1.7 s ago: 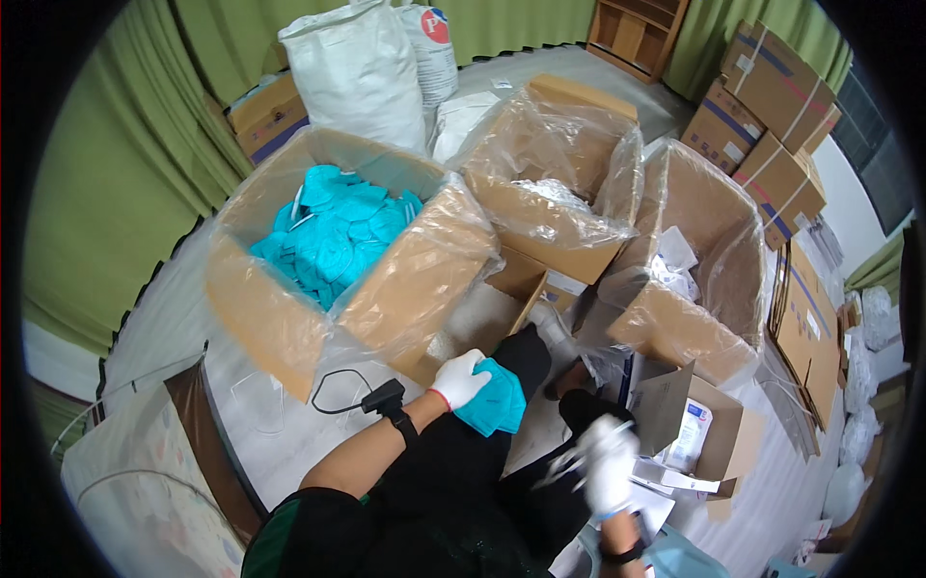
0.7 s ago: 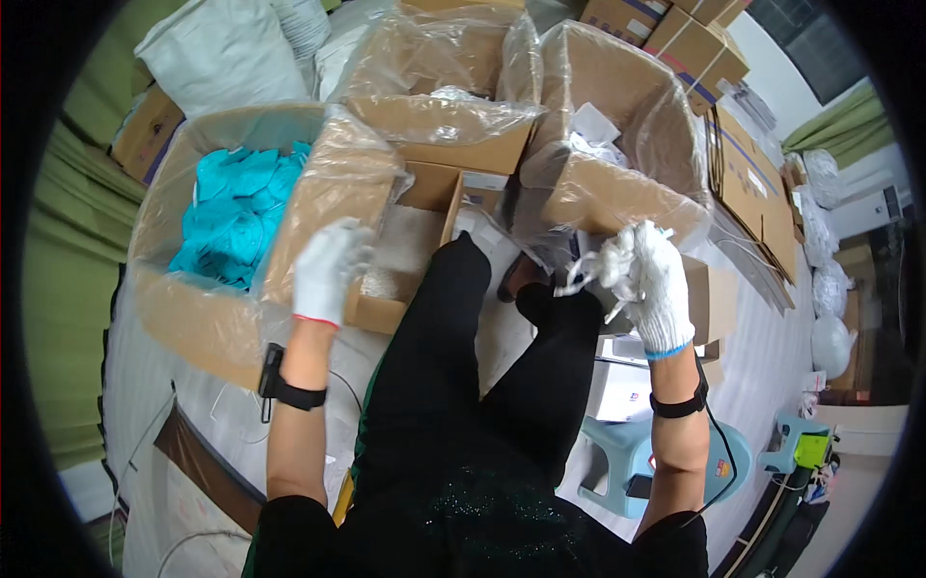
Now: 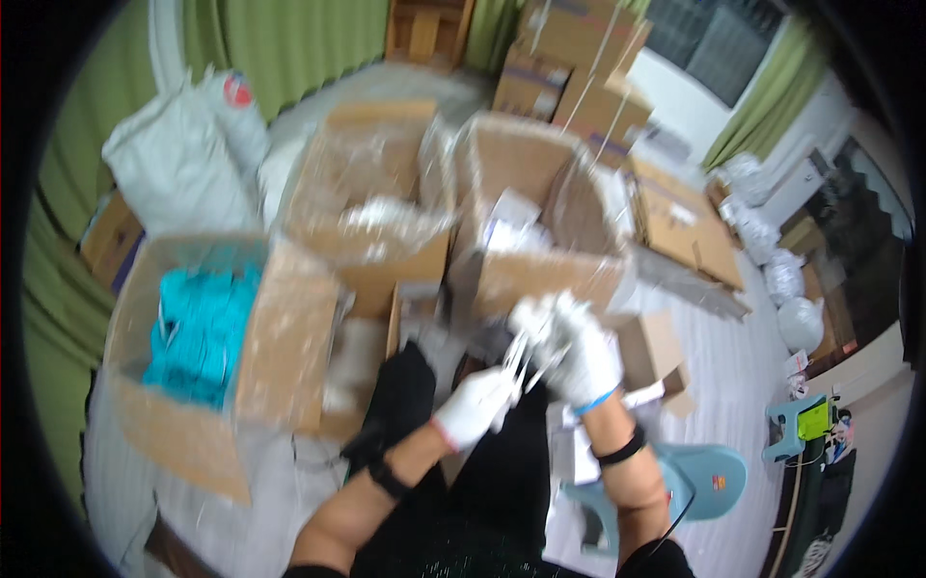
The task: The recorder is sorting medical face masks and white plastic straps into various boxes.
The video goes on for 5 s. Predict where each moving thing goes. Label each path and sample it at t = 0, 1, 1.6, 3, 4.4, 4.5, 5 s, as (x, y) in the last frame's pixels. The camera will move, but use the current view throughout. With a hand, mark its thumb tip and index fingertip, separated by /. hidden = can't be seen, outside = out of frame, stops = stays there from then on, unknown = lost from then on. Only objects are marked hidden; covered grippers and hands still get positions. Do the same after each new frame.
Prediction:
bundle of white straps: (532, 329) (498, 438) (601, 400) (514, 418) (466, 472) (482, 493) (568, 496)
left hand: (512, 383)/(515, 398) (488, 457)/(500, 445) (385, 394)/(379, 418) (497, 410)/(522, 414) (461, 483)/(464, 479) (463, 510)/(469, 505) (370, 463)/(373, 466)
right hand: (572, 295)/(555, 303) (498, 434)/(506, 440) (621, 375)/(607, 381) (525, 409)/(519, 397) (482, 480)/(479, 469) (493, 506)/(495, 496) (565, 509)/(553, 507)

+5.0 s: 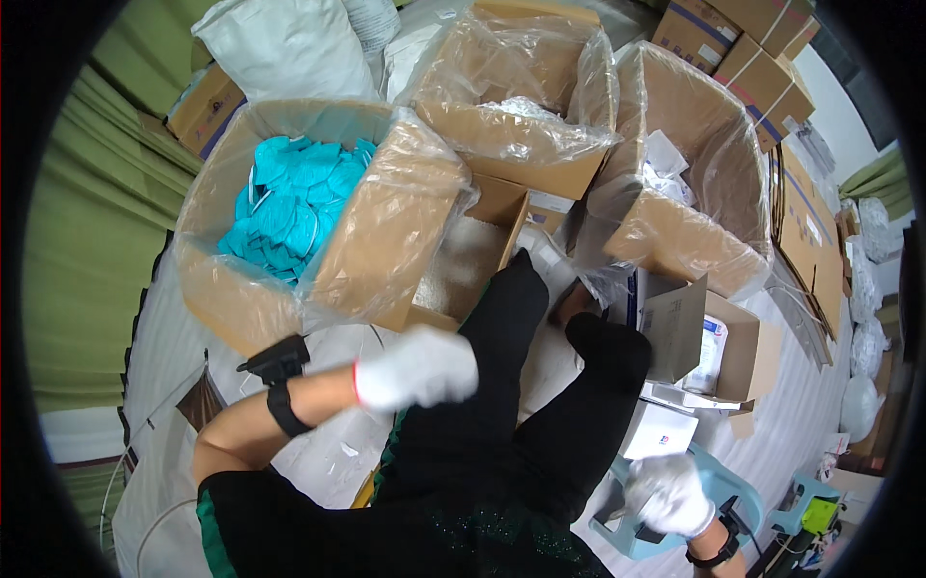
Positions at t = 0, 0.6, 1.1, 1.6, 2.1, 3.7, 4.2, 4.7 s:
bundle of white straps: (637, 487) (567, 330) (546, 302) (593, 182) (517, 64) hidden hidden hidden
single white strap: hidden hidden hidden hidden hidden (480, 142) (480, 142) (505, 138)
left hand: (459, 388)/(460, 390) (576, 349)/(559, 304) (553, 308)/(561, 311) (594, 207)/(608, 194) (525, 99)/(532, 128) (464, 371)/(469, 364) (549, 277)/(539, 232) (499, 172)/(478, 165)
right hand: (629, 499)/(618, 492) (588, 330)/(568, 316) (570, 396)/(566, 367) (596, 423)/(588, 416) (595, 420)/(590, 414) (578, 68)/(598, 34) (596, 326)/(619, 292) (623, 363)/(619, 359)

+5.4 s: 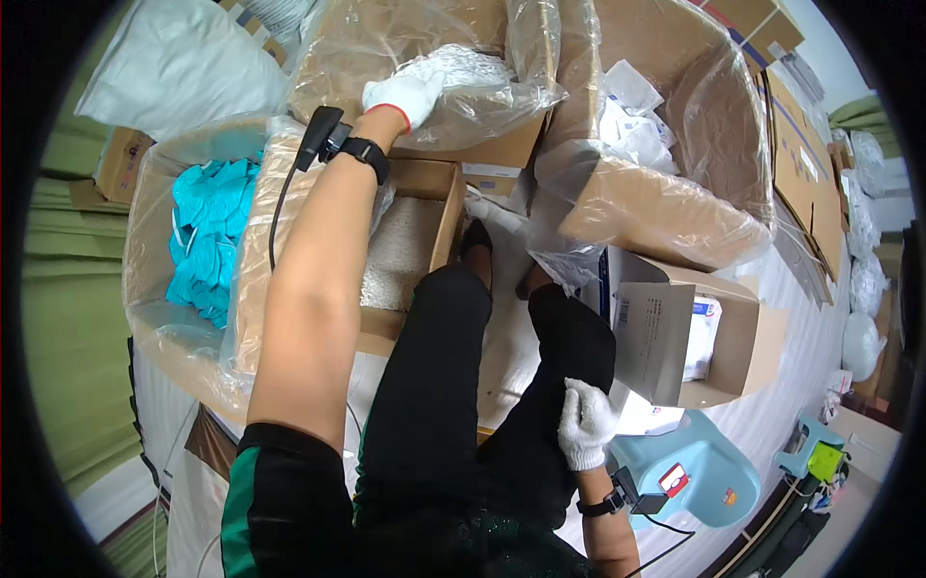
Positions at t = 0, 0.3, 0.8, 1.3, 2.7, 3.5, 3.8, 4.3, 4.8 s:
printed plastic mask packet: (702, 337) (702, 337) (702, 337) (694, 327) (557, 488) (544, 473) (536, 444) (544, 470) (577, 488)
left hand: (448, 62)/(424, 59) (457, 130)/(441, 93) (470, 308)/(470, 269) (475, 287)/(468, 263) (590, 417)/(605, 428) (576, 446)/(561, 432) (570, 514)/(571, 510) (594, 434)/(582, 417) (564, 538)/(553, 535)
right hand: (573, 390)/(572, 384) (579, 390)/(577, 384) (590, 440)/(597, 433) (682, 335)/(714, 313) (600, 550)/(643, 475) (587, 440)/(584, 442) (589, 413)/(584, 426) (599, 441)/(597, 441) (615, 381)/(607, 394)

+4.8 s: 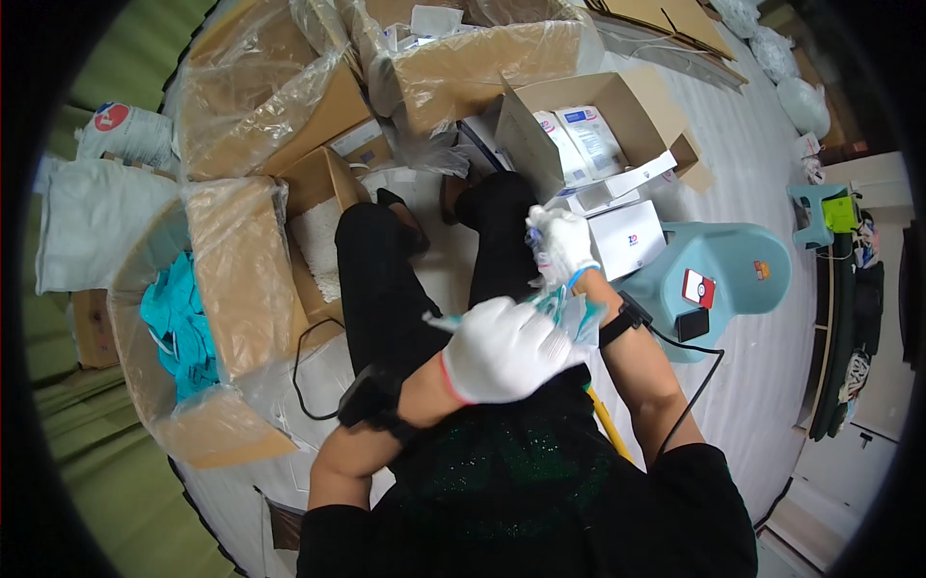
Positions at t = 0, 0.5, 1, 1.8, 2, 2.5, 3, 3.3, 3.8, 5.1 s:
printed plastic mask packet: (561, 306) (432, 256) (458, 273) (445, 294) (453, 289) (435, 165) outside hidden hidden hidden
teal face masks: hidden (436, 213) (445, 275) (384, 300) (391, 302) (204, 240) (266, 236) (303, 194) (360, 175) (381, 256)
bundle of white straps: hidden hidden hidden hidden hidden (258, 224) (306, 262) (306, 247) (365, 248) (416, 309)
left hand: (569, 348)/(547, 344) (347, 235)/(362, 253) (428, 299)/(414, 254) (377, 271)/(376, 263) (400, 284)/(398, 266) (174, 292)/(173, 279) (221, 257)/(230, 247) (234, 219)/(256, 201) (282, 178)/(328, 177) (396, 242)/(421, 229)
right hand: (534, 207)/(535, 219) (479, 313)/(464, 261) (496, 266)/(492, 248) (497, 273)/(491, 250) (497, 270)/(494, 244) (503, 171)/(504, 169) (441, 25)/outside (348, 191)/(342, 181) (377, 200)/(368, 190) (401, 256)/(388, 240)

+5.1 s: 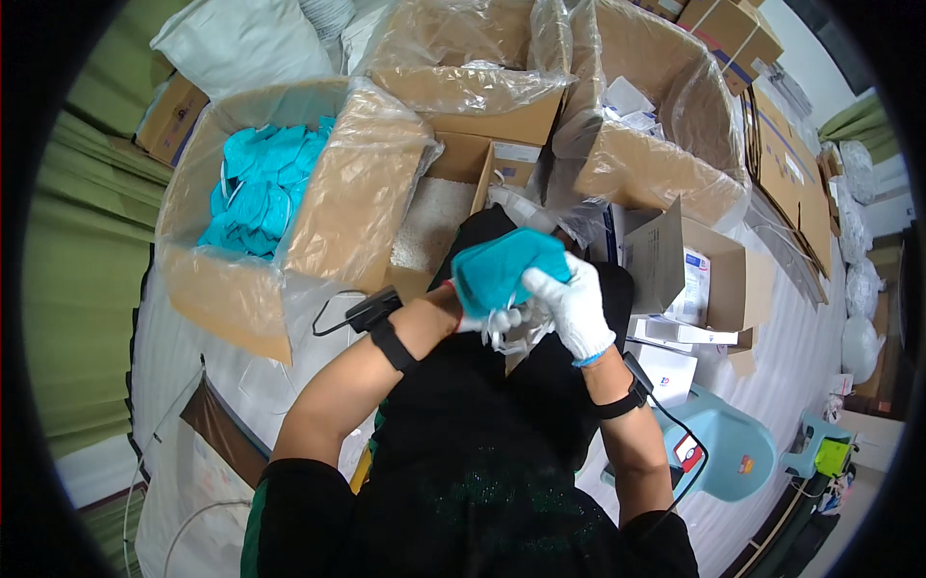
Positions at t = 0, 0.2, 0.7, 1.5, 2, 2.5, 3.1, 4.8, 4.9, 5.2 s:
teal face masks: (508, 270) (533, 235) (491, 242) (507, 282) (505, 277) (494, 273) (471, 269) hidden hidden hidden
bundle of white straps: (506, 331) (504, 302) (469, 316) (538, 378) (568, 404) (493, 349) (605, 419) (632, 332) (629, 331) (611, 327)
left hand: (533, 269)/(550, 271) (475, 214)/(498, 228) (458, 203)/(466, 224) (502, 240)/(495, 263) (491, 232)/(489, 253) (475, 236)/(473, 255) (465, 243)/(457, 248) (581, 288)/(579, 304) (583, 284)/(582, 300) (595, 306)/(595, 321)
right hand: (525, 282)/(520, 261) (547, 253)/(547, 239) (465, 286)/(468, 314) (533, 355)/(534, 383) (578, 370)/(571, 396) (513, 302)/(502, 318) (648, 378)/(635, 405) (676, 286)/(657, 286) (672, 286)/(651, 289) (653, 295)/(635, 301)

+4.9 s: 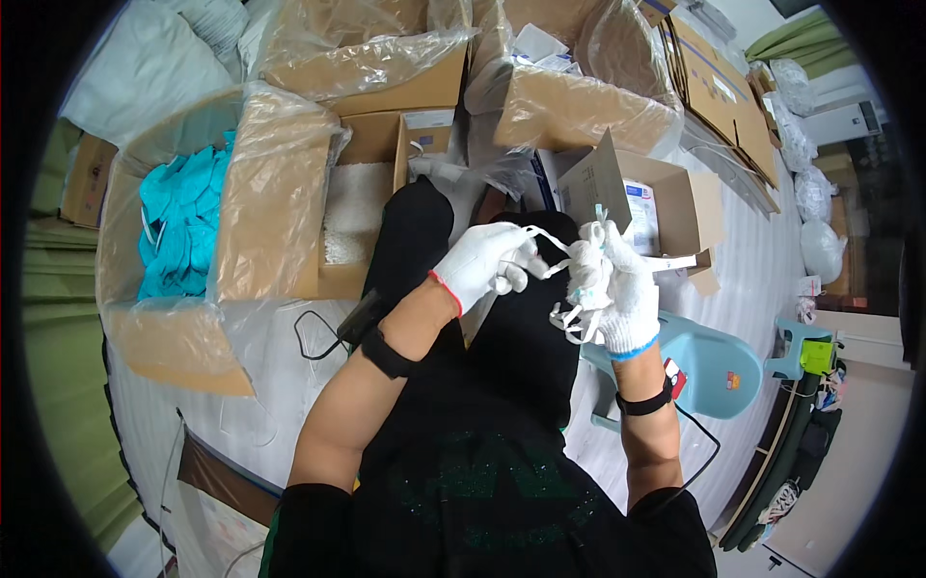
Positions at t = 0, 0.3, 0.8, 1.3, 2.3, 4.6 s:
bundle of white straps: (584, 277) (564, 278) (537, 335) (595, 424) (593, 266) (501, 262)
left hand: (525, 239)/(528, 255) (543, 259)/(546, 274) (531, 353)/(519, 348) (443, 444)/(427, 442) (571, 316)/(580, 324) (508, 279)/(497, 248)
right hand: (620, 223)/(599, 230) (602, 236)/(583, 246) (526, 341)/(549, 337) (589, 437)/(597, 428) (629, 198)/(628, 227) (511, 263)/(491, 255)

